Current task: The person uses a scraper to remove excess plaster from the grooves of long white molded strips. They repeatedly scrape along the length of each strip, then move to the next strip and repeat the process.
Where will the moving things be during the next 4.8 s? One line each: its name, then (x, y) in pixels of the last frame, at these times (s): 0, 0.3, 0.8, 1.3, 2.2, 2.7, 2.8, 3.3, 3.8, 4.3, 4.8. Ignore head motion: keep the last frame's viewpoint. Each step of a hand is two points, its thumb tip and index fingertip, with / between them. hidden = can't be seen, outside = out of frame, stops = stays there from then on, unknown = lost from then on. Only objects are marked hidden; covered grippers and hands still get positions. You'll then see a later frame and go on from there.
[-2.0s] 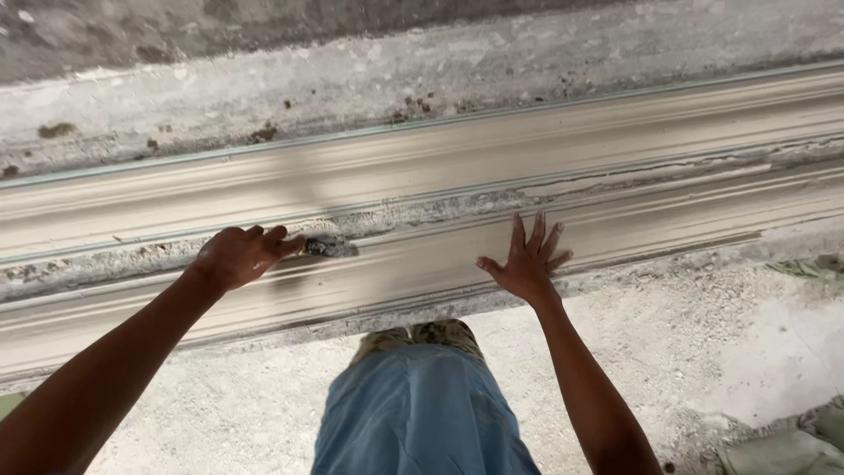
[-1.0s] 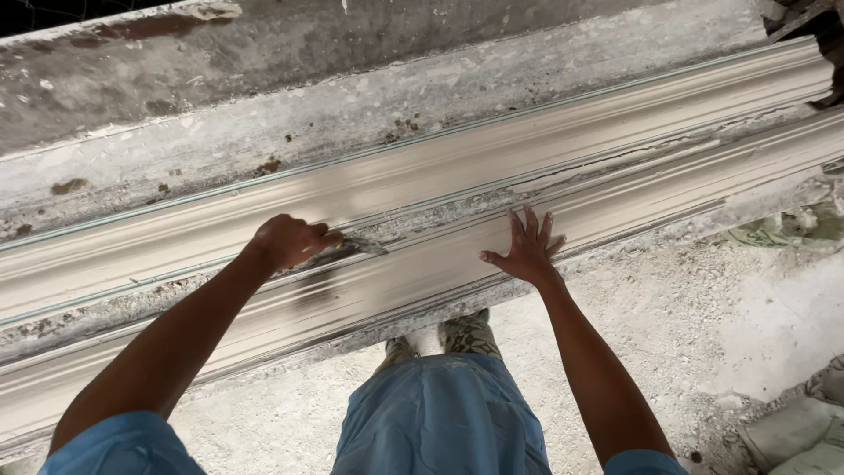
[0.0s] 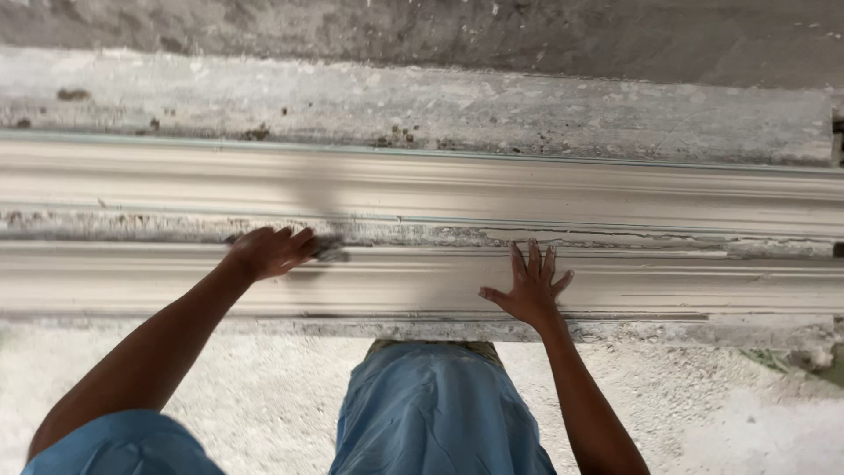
metal scraper with purple handle: (301, 247) (379, 238) (382, 234) (383, 234) (408, 235) (419, 234) (423, 235) (438, 235) (452, 233) (458, 239) (412, 249)
left hand: (297, 256)/(312, 240) (372, 252)/(401, 246) (367, 254)/(398, 241) (370, 247)/(399, 239) (397, 245)/(412, 243) (413, 247)/(428, 243) (417, 250)/(426, 246) (440, 248)/(447, 239) (457, 248)/(459, 243) (468, 251)/(471, 245) (414, 260)/(434, 246)
right hand: (480, 294)/(512, 245) (483, 295)/(519, 247) (484, 300)/(518, 251) (482, 302)/(518, 254) (534, 301)/(602, 280) (530, 300)/(599, 280) (530, 300)/(599, 278) (528, 301)/(597, 278) stops

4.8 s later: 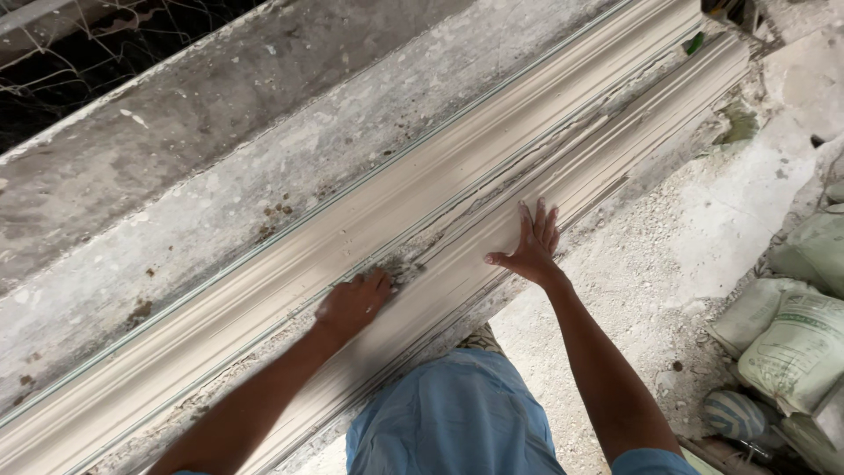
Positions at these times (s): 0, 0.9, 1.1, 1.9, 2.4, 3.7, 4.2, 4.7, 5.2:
metal scraper with purple handle: (365, 292) (392, 261) (412, 243) (420, 251) (416, 241) (420, 252) (403, 267) (414, 264) (434, 224)
left hand: (374, 299)/(382, 275) (406, 268)/(409, 257) (412, 256)/(415, 251) (413, 264)/(417, 246) (426, 254)/(428, 244) (449, 237)/(440, 243) (424, 249)/(415, 249) (427, 265)/(418, 249) (433, 247)/(442, 229)
right hand: (484, 261)/(522, 202) (481, 264)/(518, 203) (482, 264)/(519, 204) (478, 263)/(516, 203) (476, 261)/(514, 201) (683, 120)/(705, 120) (702, 93)/(694, 108) (673, 115)/(707, 101) (584, 200)/(611, 146)

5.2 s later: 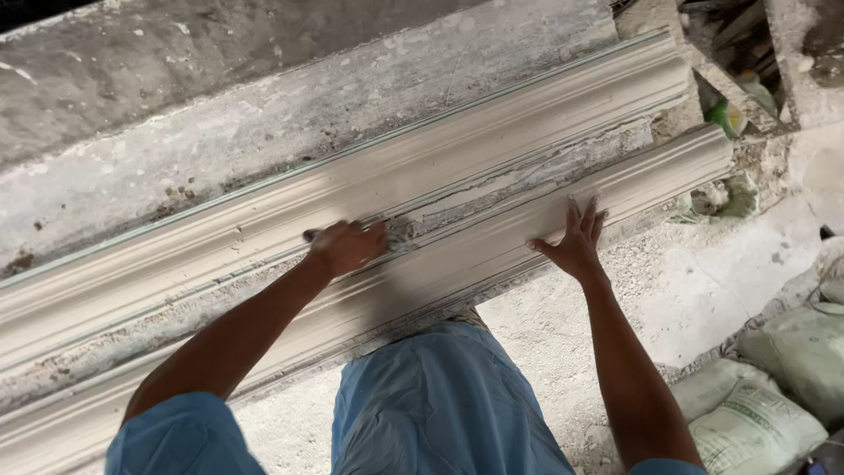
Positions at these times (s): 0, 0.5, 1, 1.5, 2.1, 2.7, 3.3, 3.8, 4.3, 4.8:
metal scraper with purple handle: (367, 235) (358, 242) (377, 233) (411, 219) (426, 212) (438, 212) (476, 198) (475, 192) (456, 204) (491, 191)
left hand: (358, 258)/(375, 241) (347, 258)/(369, 240) (378, 252)/(400, 230) (407, 233)/(426, 213) (427, 225)/(439, 211) (453, 216)/(456, 204) (473, 207)/(472, 195) (478, 208)/(484, 193) (470, 210)/(476, 197) (507, 202)/(499, 191)
right hand: (529, 246)/(574, 196) (528, 246)/(573, 197) (528, 246)/(572, 196) (526, 248)/(571, 199) (523, 248)/(566, 200) (519, 250)/(562, 201) (520, 249)/(561, 201) (511, 250)/(553, 203) (534, 247)/(566, 210) (617, 178)/(635, 157)

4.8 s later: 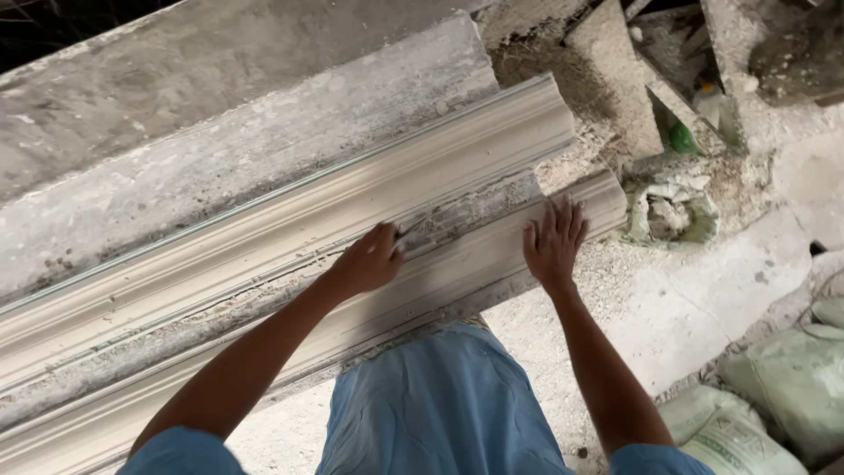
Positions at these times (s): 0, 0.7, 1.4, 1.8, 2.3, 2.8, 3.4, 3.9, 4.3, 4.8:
metal scraper with purple handle: (389, 241) (405, 267) (432, 248) (501, 212) (476, 220) (481, 220) (531, 190) (489, 213) (310, 325) (242, 469)
left hand: (406, 253)/(399, 241) (408, 281)/(415, 261) (433, 260)/(442, 244) (499, 227)/(504, 218) (471, 235)/(481, 223) (490, 228)/(496, 217) (530, 201)/(530, 198) (509, 214)/(507, 193) (327, 345)/(308, 329) outside/(242, 473)
right hand: (530, 220)/(551, 197) (533, 226)/(553, 200) (581, 196)/(619, 187) (579, 197)/(615, 189) (584, 205)/(614, 191) (581, 210)/(610, 194) (578, 208)/(610, 192) (587, 200)/(618, 186) (556, 191)/(585, 164) (279, 366)/(261, 356)

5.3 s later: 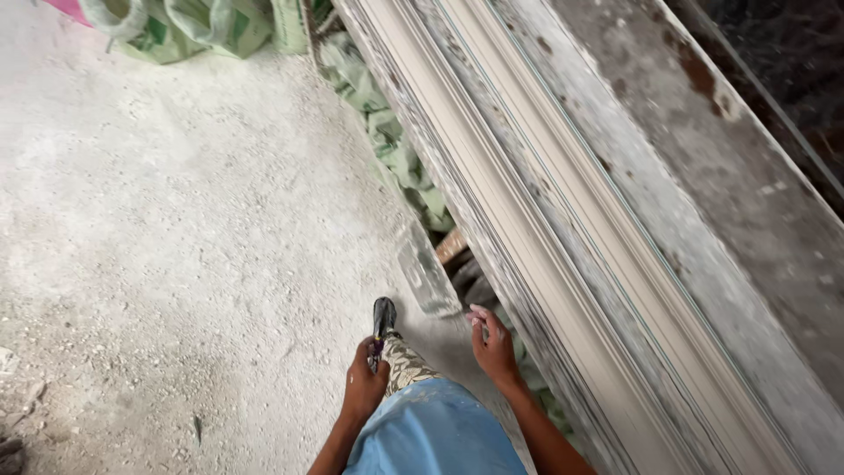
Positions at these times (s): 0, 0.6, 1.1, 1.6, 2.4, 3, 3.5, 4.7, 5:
metal scraper with purple handle: (377, 343) (348, 196) (363, 109) (421, 87) (506, 69) (499, 55) outside outside (474, 30)
left hand: (382, 361)/(373, 338) (350, 214)/(344, 198) (349, 123)/(357, 115) (416, 98)/(424, 96) (492, 74)/(493, 75) (484, 73)/(485, 71) outside outside/(461, 10) (465, 28)/(474, 40)
right hand: (475, 320)/(473, 306) (421, 189)/(423, 193) (420, 139)/(420, 142) (400, 102)/(431, 82) (508, 74)/(508, 71) (497, 54)/(501, 57) outside/(462, 0) (478, 158)/(507, 171) (478, 159)/(507, 174)

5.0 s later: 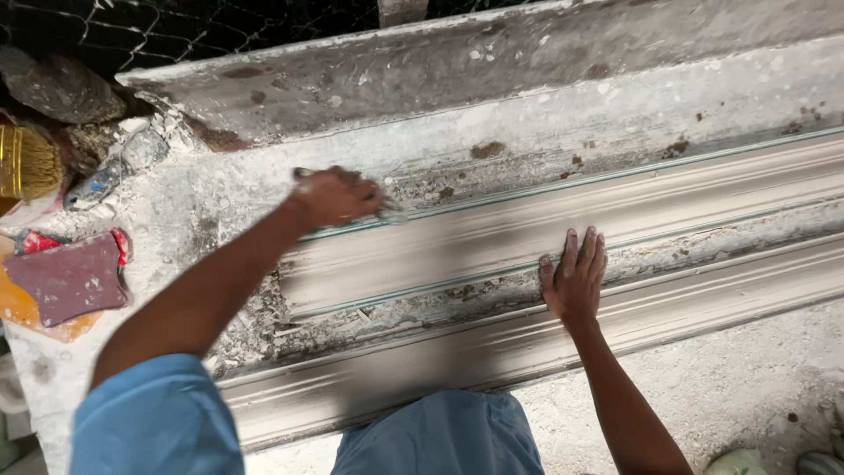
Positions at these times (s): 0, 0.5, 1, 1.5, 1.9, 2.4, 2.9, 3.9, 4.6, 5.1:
metal scraper with purple handle: (351, 194) (302, 207) (375, 197) (432, 176) (513, 148) (467, 169) (501, 164) (665, 127) (710, 108) (672, 114)
left hand: (347, 208)/(367, 198) (334, 237)/(337, 210) (388, 210)/(406, 199) (447, 190)/(451, 183) (526, 157)/(534, 158) (476, 197)/(496, 163) (522, 184)/(525, 158) (679, 139)/(684, 122) (705, 135)/(731, 118) (677, 138)/(691, 122)
right hand: (545, 258)/(574, 229) (545, 258)/(572, 230) (540, 255)/(568, 228) (532, 249)/(561, 219) (513, 250)/(540, 222) (685, 207)/(714, 180) (678, 217)/(705, 190) (661, 222)/(687, 195) (833, 185)/outside (822, 182)/outside

